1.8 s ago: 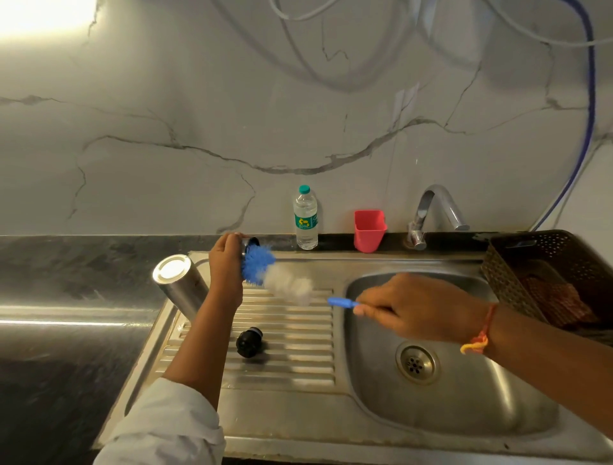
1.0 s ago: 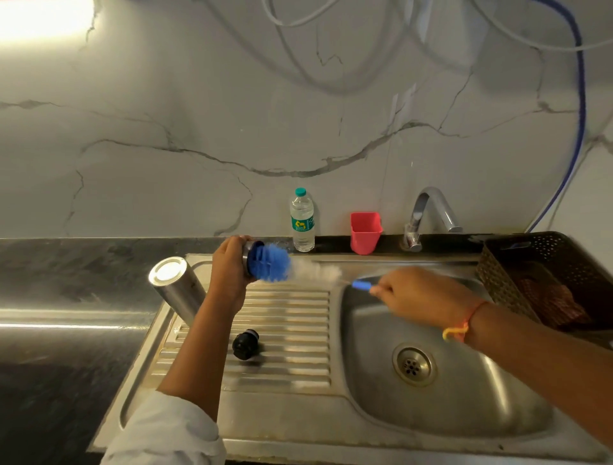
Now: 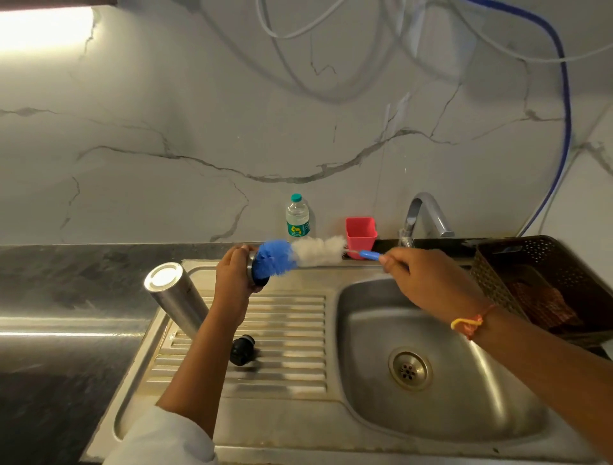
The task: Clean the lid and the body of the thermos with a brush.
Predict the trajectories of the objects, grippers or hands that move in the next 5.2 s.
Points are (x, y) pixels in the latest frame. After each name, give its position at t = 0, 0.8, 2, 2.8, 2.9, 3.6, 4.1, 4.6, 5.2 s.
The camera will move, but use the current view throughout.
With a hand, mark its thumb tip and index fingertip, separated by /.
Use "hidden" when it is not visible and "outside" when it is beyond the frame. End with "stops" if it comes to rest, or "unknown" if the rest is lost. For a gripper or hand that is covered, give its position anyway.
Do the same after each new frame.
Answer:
blue and white bottle brush: (326, 250) (325, 283) (330, 264) (337, 281) (332, 293) (343, 292) (341, 292) (341, 281) (339, 280)
steel cup-shaped thermos lid: (255, 268) (255, 257) (289, 251) (260, 250) (261, 251) (272, 244) (281, 243) (289, 241) (292, 233)
left hand: (246, 249)/(257, 250) (241, 238)/(256, 241) (294, 248)/(287, 243) (252, 248)/(247, 245) (255, 246)/(255, 243) (263, 240)/(277, 243) (287, 249)/(300, 249) (294, 247)/(300, 242) (282, 241)/(293, 234)
right hand: (381, 264)/(387, 280) (384, 313)/(392, 333) (378, 328)/(366, 314) (389, 355)/(378, 344) (385, 362)/(376, 351) (387, 360)/(378, 345) (380, 353)/(374, 349) (376, 351)/(362, 350) (367, 353)/(348, 361)

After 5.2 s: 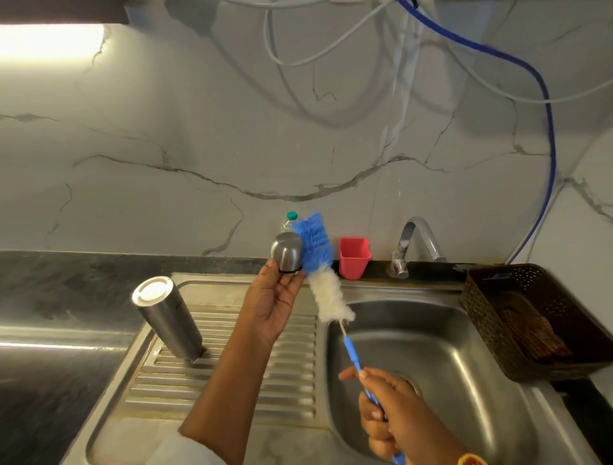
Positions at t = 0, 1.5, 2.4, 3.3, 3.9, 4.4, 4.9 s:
blue and white bottle brush: (332, 302) (325, 320) (285, 358) (288, 358) (309, 347) (377, 307) (400, 277)
steel cup-shaped thermos lid: (287, 252) (238, 301) (192, 383) (197, 397) stops
steel thermos body: (170, 318) (170, 318) (170, 318) (170, 318) (170, 312) (228, 281) (257, 310)
left hand: (277, 260)/(288, 252) (229, 307)/(232, 299) (212, 383)/(190, 376) (201, 366)/(152, 355) (191, 306)/(156, 299) (204, 271)/(214, 280) (233, 306)/(254, 313)
right hand: (358, 379)/(339, 387) (362, 385)/(347, 393) (331, 414)/(319, 428) (334, 419)/(320, 431) (354, 416)/(339, 424) (445, 378)/(428, 372) (472, 284)/(456, 284)

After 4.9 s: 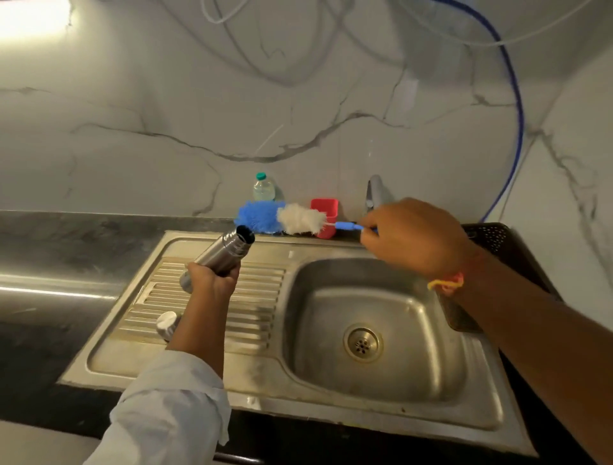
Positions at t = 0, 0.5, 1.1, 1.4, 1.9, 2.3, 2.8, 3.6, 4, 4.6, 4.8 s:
blue and white bottle brush: (306, 221) (290, 198) (275, 208) (263, 214) (267, 222) (274, 226) (258, 234) (277, 258) (265, 258) (287, 257) (273, 259)
steel thermos body: (218, 258) (198, 255) (207, 255) (203, 254) (202, 252) (198, 247) (204, 238) (234, 222) (243, 223) (250, 222) (225, 209)
left hand: (194, 252)/(217, 261) (179, 252)/(197, 262) (189, 244)/(208, 261) (186, 245)/(205, 259) (189, 245)/(209, 251) (184, 233)/(207, 240) (189, 224)/(217, 230) (220, 206)/(249, 208) (229, 206)/(259, 207) (240, 202)/(257, 215) (218, 188)/(246, 198)
right hand: (367, 226)/(362, 228) (362, 169)/(348, 176) (341, 194)/(330, 197) (320, 196)/(324, 201) (329, 209)/(337, 218) (331, 219)/(336, 229) (313, 239)/(313, 251) (280, 260)/(268, 271) (265, 261)/(264, 274) (293, 257)/(299, 281) (286, 267)/(281, 296)

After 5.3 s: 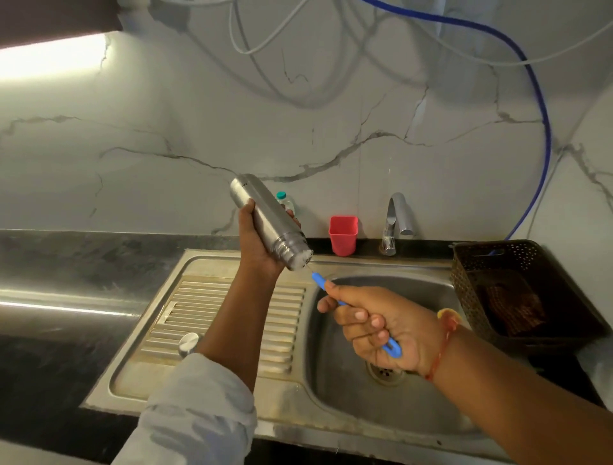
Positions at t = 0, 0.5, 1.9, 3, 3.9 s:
blue and white bottle brush: (319, 280) (323, 287) (327, 277) (301, 277) (308, 272)
steel thermos body: (269, 221) (275, 226) (279, 238) (247, 226) (251, 232)
left hand: (255, 198)/(278, 207) (269, 205)/(289, 215) (279, 218)/(295, 231) (246, 213)/(275, 213) (247, 215)/(270, 220)
right hand: (328, 289)/(321, 314) (329, 292)/(324, 318) (335, 293)/(330, 306) (320, 294)/(325, 320) (330, 292)/(325, 309)

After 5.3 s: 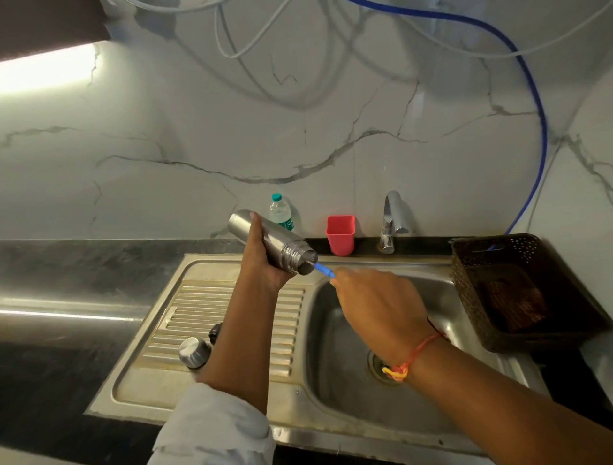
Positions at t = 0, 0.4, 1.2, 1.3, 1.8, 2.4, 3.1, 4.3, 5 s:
blue and white bottle brush: (324, 269) (309, 273) (310, 276) (315, 277) (302, 276) (317, 269) (310, 269) (312, 276) (321, 267)
steel thermos body: (272, 242) (267, 229) (259, 226) (265, 227) (244, 239) (261, 220) (261, 226) (261, 225) (263, 211)
left hand: (265, 210)/(285, 229) (250, 213)/(279, 216) (248, 208)/(282, 210) (257, 210)/(280, 215) (237, 214)/(257, 224) (252, 203)/(283, 207) (247, 209)/(274, 213) (248, 208)/(276, 210) (264, 198)/(286, 204)
right hand: (340, 282)/(341, 284) (319, 276)/(318, 297) (320, 287)/(308, 302) (326, 287)/(321, 294) (334, 291)/(330, 310) (328, 276)/(316, 289) (320, 276)/(310, 289) (320, 284)/(311, 295) (331, 279)/(319, 291)

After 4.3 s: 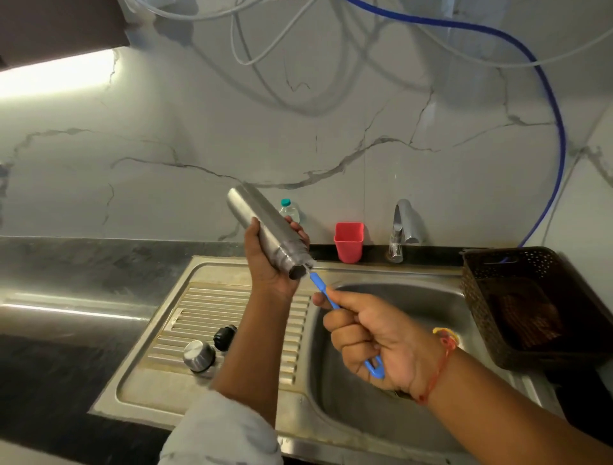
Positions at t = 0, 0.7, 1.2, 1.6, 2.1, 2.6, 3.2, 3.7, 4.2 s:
blue and white bottle brush: (320, 284) (329, 275) (319, 278) (306, 287) (294, 301) (292, 297) (266, 277) (244, 280) (242, 276)
steel thermos body: (269, 230) (273, 216) (259, 221) (231, 231) (214, 258) (184, 256) (183, 256) (161, 258) (164, 255)
left hand: (258, 213)/(285, 215) (274, 204)/(296, 210) (262, 206)/(281, 216) (237, 216)/(241, 230) (220, 237)/(225, 252) (187, 237)/(196, 254) (190, 243)/(195, 253) (173, 237)/(177, 250) (176, 240)/(169, 252)
right hand: (328, 292)/(318, 303) (338, 287)/(326, 299) (342, 301)/(331, 320) (353, 319)/(350, 343) (343, 330)/(343, 349) (348, 326)/(351, 344) (309, 318)/(308, 328) (279, 332)/(277, 329) (268, 330)/(263, 329)

